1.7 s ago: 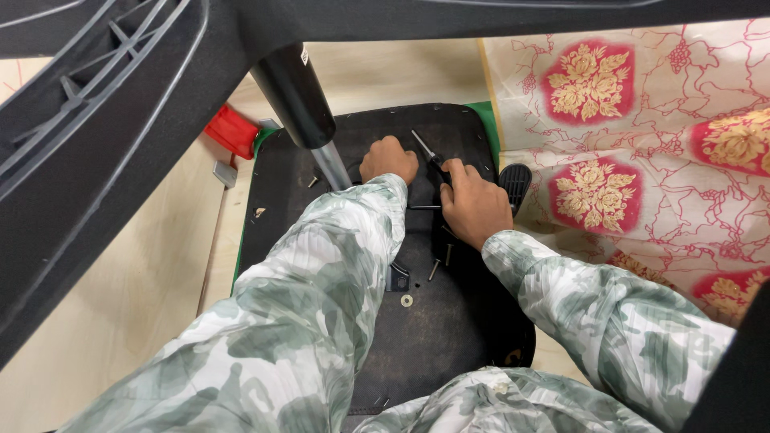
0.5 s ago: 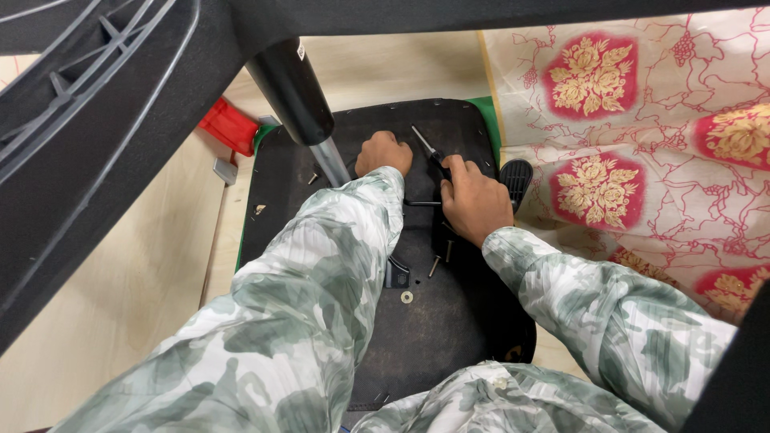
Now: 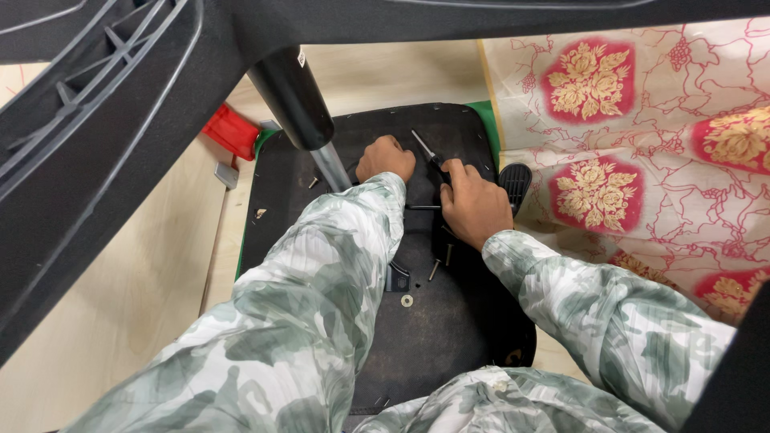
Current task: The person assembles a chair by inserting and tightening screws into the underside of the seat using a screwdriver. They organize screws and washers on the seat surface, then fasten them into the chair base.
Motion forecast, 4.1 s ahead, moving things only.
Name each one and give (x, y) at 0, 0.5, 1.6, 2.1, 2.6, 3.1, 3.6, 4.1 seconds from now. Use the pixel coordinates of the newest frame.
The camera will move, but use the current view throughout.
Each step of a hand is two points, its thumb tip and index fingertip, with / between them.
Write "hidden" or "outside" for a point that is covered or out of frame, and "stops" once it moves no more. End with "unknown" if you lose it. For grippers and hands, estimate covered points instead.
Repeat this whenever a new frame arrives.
black-handled screwdriver: (437, 162) (435, 161) (442, 160) (448, 160) (441, 176) (426, 309) stops
chair base with gas column and tilt mechanism: (337, 174) (337, 174) (337, 174) (337, 174) (337, 174) (337, 174) (337, 174) (351, 226)
long metal screw: hidden hidden hidden hidden (396, 221) (355, 328) (336, 322) (336, 322)
left hand: (402, 156)/(401, 154) (404, 151)/(401, 152) (405, 144)/(395, 150) (399, 131)/(387, 136) (396, 228)/(390, 220) (363, 335)/(353, 321) (374, 317)/(321, 299) (375, 255)/(316, 243)
right hand: (444, 186)/(449, 169) (442, 185)/(447, 170) (444, 184)/(450, 167) (449, 183)/(454, 164) (458, 203)/(462, 180) (453, 301)/(447, 275) (450, 308)/(469, 251) (446, 303)/(467, 247)

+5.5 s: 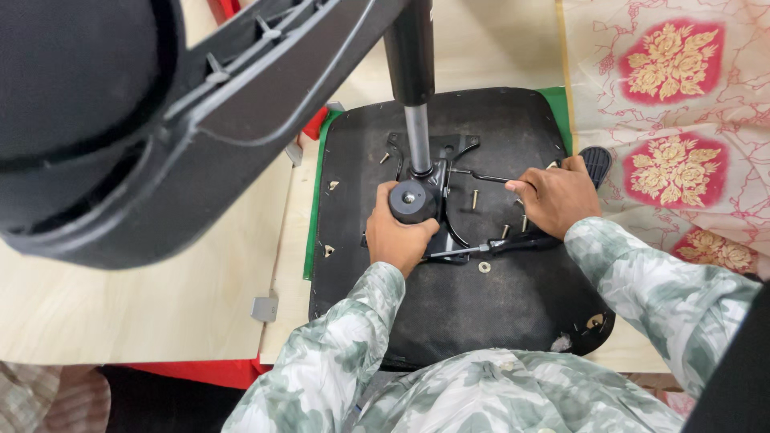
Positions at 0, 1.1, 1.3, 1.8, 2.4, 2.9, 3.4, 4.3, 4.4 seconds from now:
black-handled screwdriver: (498, 245) (498, 245) (498, 245) (498, 245) (498, 245) (498, 245) (498, 245) (430, 252) (427, 252)
chair base with gas column and tilt mechanism: (423, 178) (462, 147) (463, 149) (432, 151) (403, 145) (406, 137) (403, 115) stops
metal washer: hidden (399, 219) (399, 219) (399, 219) hidden hidden (366, 200) stops
left hand: (432, 221)/(404, 190) (379, 162)/(381, 160) (371, 185)/(373, 178) (378, 209)/(373, 192) (369, 221)/(365, 205) (365, 226)/(357, 201) (363, 234)/(361, 204) (386, 261)/(383, 249) (378, 255)/(378, 247)
right hand: (508, 184)/(527, 192) (534, 186)/(547, 202) (534, 190)/(549, 205) (484, 195)/(494, 215) (435, 190)/(447, 209) (421, 181)/(429, 198) (415, 156)/(419, 171) (430, 283)/(448, 255) (433, 274)/(444, 252)

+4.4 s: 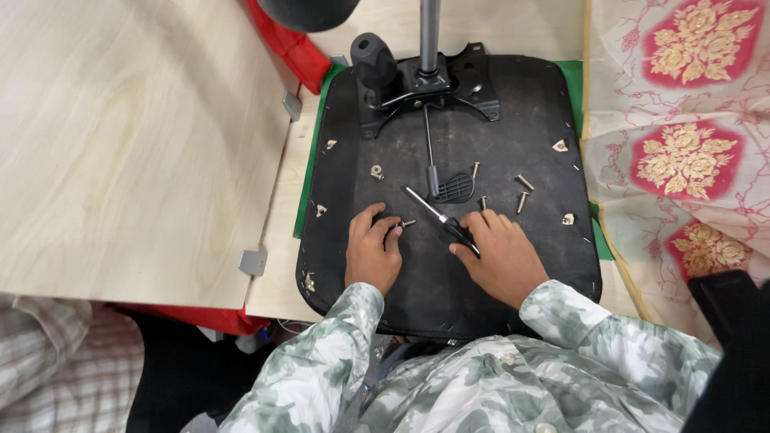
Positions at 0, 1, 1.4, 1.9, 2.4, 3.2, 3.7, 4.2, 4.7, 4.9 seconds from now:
black-handled screwdriver: (451, 225) (458, 218) (458, 218) (458, 218) (482, 209) (379, 177) (360, 220) (383, 207) stops
short metal screw: (408, 224) hidden hidden (436, 237) stops
small metal screw: (378, 177) (378, 177) (378, 177) (378, 177) (378, 177) hidden hidden hidden hidden (459, 233)
left hand: (395, 228)/(395, 220) (398, 232)/(397, 226) (417, 240)/(418, 233) (417, 227)/(420, 220) (403, 224)/(402, 213) (378, 203)/(368, 193) (365, 247)/(347, 234) (399, 237)/(396, 201) (420, 240)/(425, 226) (420, 240)/(424, 220)
right hand: (453, 249)/(465, 227) (425, 256)/(425, 250) (455, 235)/(460, 229) (445, 237)/(447, 227) (505, 217)/(505, 199) (414, 179)/(430, 116) (400, 202)/(389, 187) (419, 219)/(404, 211) (470, 246)/(458, 245) (469, 244)/(460, 241)

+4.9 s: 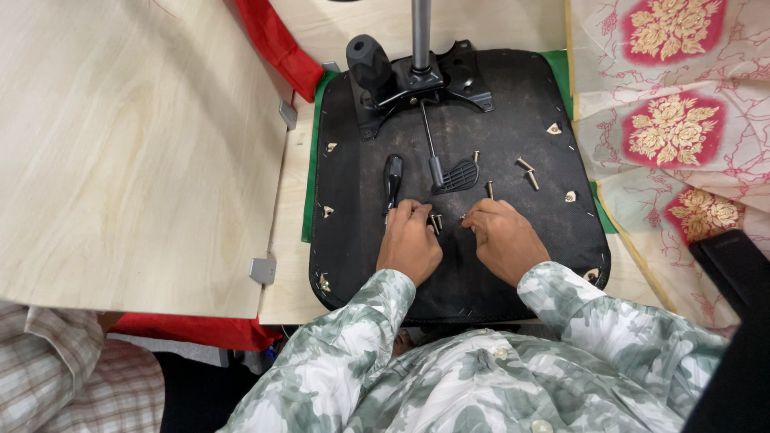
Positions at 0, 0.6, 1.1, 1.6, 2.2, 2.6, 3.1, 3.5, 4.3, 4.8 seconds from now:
long metal screw: (491, 190) (491, 190) (491, 190) (491, 190) (488, 213) (461, 227) (453, 222) (447, 218) stops
long metal screw: (532, 179) (532, 179) (532, 179) (532, 179) (532, 179) (532, 179) (532, 179) (532, 179) (525, 188) (452, 230)
small metal screw: (464, 218) (448, 217) hidden hidden hidden hidden hidden hidden hidden hidden
left hand: (428, 228)/(429, 208) (441, 223)/(440, 213) (440, 221)/(440, 217) (441, 215)/(443, 213) (444, 220)/(447, 213) (432, 219)/(436, 216) (432, 221)/(434, 212) (436, 222)/(434, 211) (433, 221)/(433, 215) (426, 223)/(426, 203)
right hand: (477, 226)/(468, 224) (459, 219)/(459, 215) (491, 214)/(485, 206) (487, 234)/(489, 219) (488, 208)/(487, 202) (461, 220)/(458, 213) (445, 213)/(442, 214) (457, 208)/(459, 206) (527, 191)/(519, 183) (452, 224)/(457, 218)

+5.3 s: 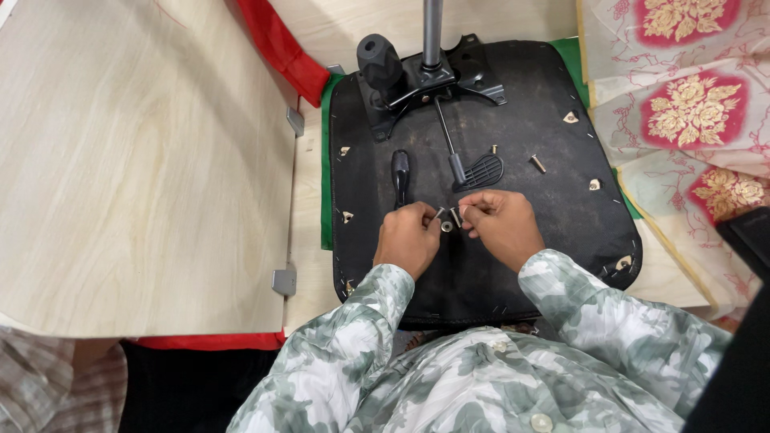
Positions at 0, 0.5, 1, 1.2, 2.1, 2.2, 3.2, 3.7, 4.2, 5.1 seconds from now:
long metal screw: (457, 218) (478, 206) stops
long metal screw: (538, 164) (538, 164) (538, 164) (538, 164) (538, 164) (544, 153) (479, 208) (477, 206) (497, 195) (502, 201)
long metal screw: (494, 149) (494, 149) (494, 149) (494, 149) (494, 149) (494, 149) (494, 149) (494, 149) (494, 149) (516, 152)
long metal screw: (438, 214) (441, 205) stops
left hand: (436, 221)/(433, 214) (449, 217)/(428, 192) (446, 214)/(440, 196) (460, 217)/(446, 192) (464, 209)/(446, 185) (464, 210)/(449, 186) (449, 220)/(441, 183) (460, 219)/(460, 204) (484, 211)/(485, 202) (456, 211)/(449, 189)
right hand: (464, 208)/(459, 206) (512, 207)/(507, 206) (539, 206)/(534, 206) (539, 205)/(533, 205) (531, 172)/(532, 163) (530, 164)/(534, 146) (484, 201)/(482, 197) (485, 210)/(478, 201) (499, 203)/(494, 193) (517, 162)/(519, 150)

